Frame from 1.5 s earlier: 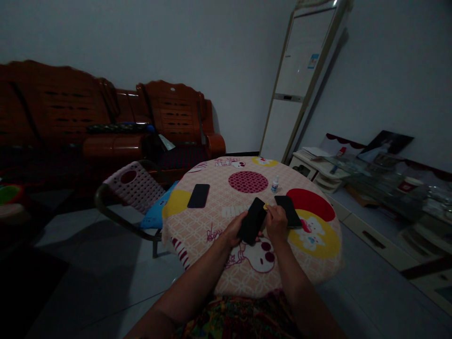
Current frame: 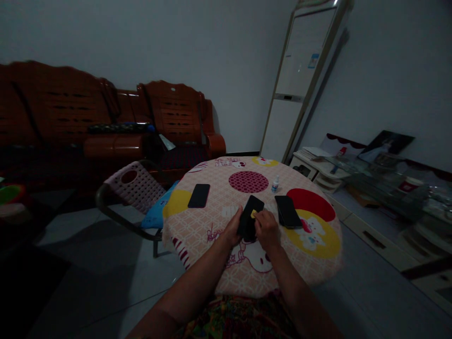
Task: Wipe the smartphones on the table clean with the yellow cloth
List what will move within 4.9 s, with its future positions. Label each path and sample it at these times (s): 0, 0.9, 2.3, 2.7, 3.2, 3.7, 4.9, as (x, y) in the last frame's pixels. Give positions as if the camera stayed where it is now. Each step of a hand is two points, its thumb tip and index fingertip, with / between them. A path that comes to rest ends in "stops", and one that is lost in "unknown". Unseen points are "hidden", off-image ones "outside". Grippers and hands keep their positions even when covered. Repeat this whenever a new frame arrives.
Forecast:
blue-backed smartphone: (251, 219) (253, 222) (248, 213) (242, 210) (245, 211) (245, 214) (247, 214)
small yellow cloth: (254, 214) (254, 210) (239, 225) (242, 223) (249, 219) (247, 222) (246, 211)
left hand: (242, 207)/(257, 214) (243, 206)/(258, 216) (231, 204)/(253, 212) (233, 203)/(249, 207) (238, 205)/(248, 208) (237, 205)/(251, 211) (238, 204)/(252, 212)
right hand: (259, 219)/(253, 215) (257, 215)/(251, 211) (242, 231)/(237, 228) (247, 228)/(240, 226) (254, 222)/(247, 220) (251, 228)/(244, 226) (250, 216)/(244, 213)

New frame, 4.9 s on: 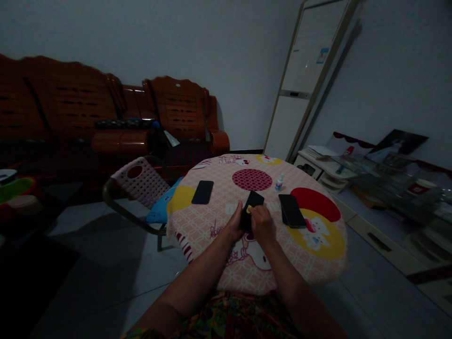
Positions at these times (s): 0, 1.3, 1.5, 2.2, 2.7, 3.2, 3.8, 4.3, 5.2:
blue-backed smartphone: (251, 212) (252, 210) (250, 210) (253, 215) (259, 219) (255, 217) (257, 219) (252, 223) (252, 225)
small yellow cloth: (249, 209) (242, 221) (241, 223) (262, 209) (277, 202) (269, 209) (268, 211) (261, 207) (261, 205)
left hand: (242, 202)/(255, 210) (235, 201)/(254, 210) (235, 201)/(256, 207) (246, 204)/(260, 213) (258, 215)/(262, 218) (254, 209)/(258, 208) (262, 214)/(263, 210) (250, 207)/(262, 215) (249, 205)/(265, 217)
right hand: (253, 214)/(247, 211) (244, 226)/(239, 224) (243, 229)/(238, 228) (266, 214)/(260, 210) (281, 207)/(276, 202) (274, 213)/(269, 208) (269, 214)/(262, 209) (266, 211)/(261, 206) (264, 208)/(259, 206)

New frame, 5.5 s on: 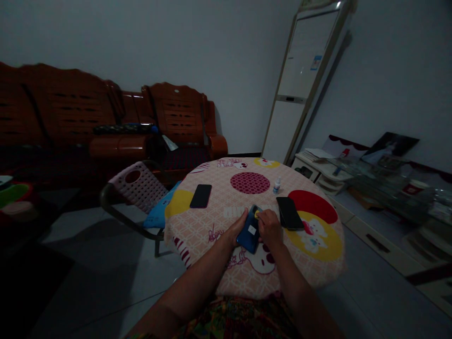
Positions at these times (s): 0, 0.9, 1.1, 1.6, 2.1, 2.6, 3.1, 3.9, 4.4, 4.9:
right hand: (261, 218)/(255, 216) (262, 208)/(256, 206) (260, 209)/(254, 207) (259, 214)/(252, 212) (258, 214)/(252, 213) (259, 218)/(252, 216) (257, 218)/(251, 216) (264, 212)/(258, 210) (263, 209)/(257, 209) (260, 211)/(255, 209)

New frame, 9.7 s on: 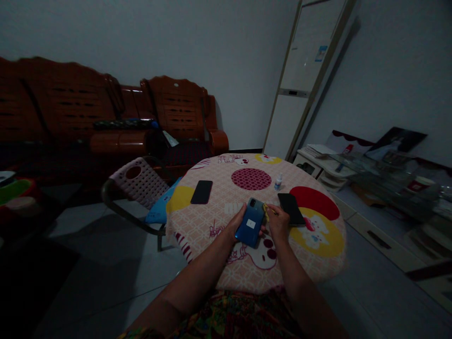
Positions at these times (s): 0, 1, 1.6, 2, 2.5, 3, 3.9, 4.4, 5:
small yellow cloth: (266, 207) (267, 207) (261, 211) (253, 207) (256, 214) (254, 215) (245, 213) (244, 215) (241, 230)
right hand: (269, 208)/(265, 206) (271, 207)/(266, 205) (265, 213)/(258, 211) (256, 211)/(249, 210) (260, 217)/(252, 217) (257, 219)/(251, 218) (248, 216)/(243, 216) (247, 217)/(242, 218) (243, 235)/(238, 237)

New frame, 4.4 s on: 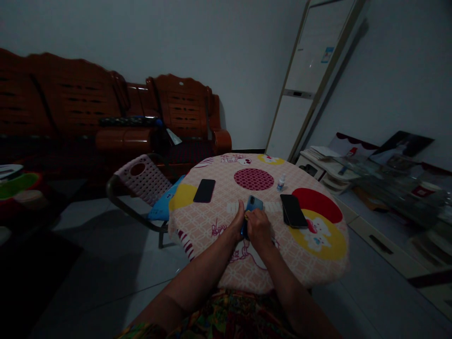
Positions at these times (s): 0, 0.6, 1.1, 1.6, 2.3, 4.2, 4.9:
small yellow cloth: (246, 215) (242, 230) (255, 226) (248, 221) (259, 213) (241, 231) (258, 221)
right hand: (249, 217)/(244, 218) (245, 235)/(240, 236) (259, 230)/(253, 227) (252, 225)/(246, 225) (263, 216)/(257, 213) (244, 236)/(239, 237) (263, 223)/(254, 219)

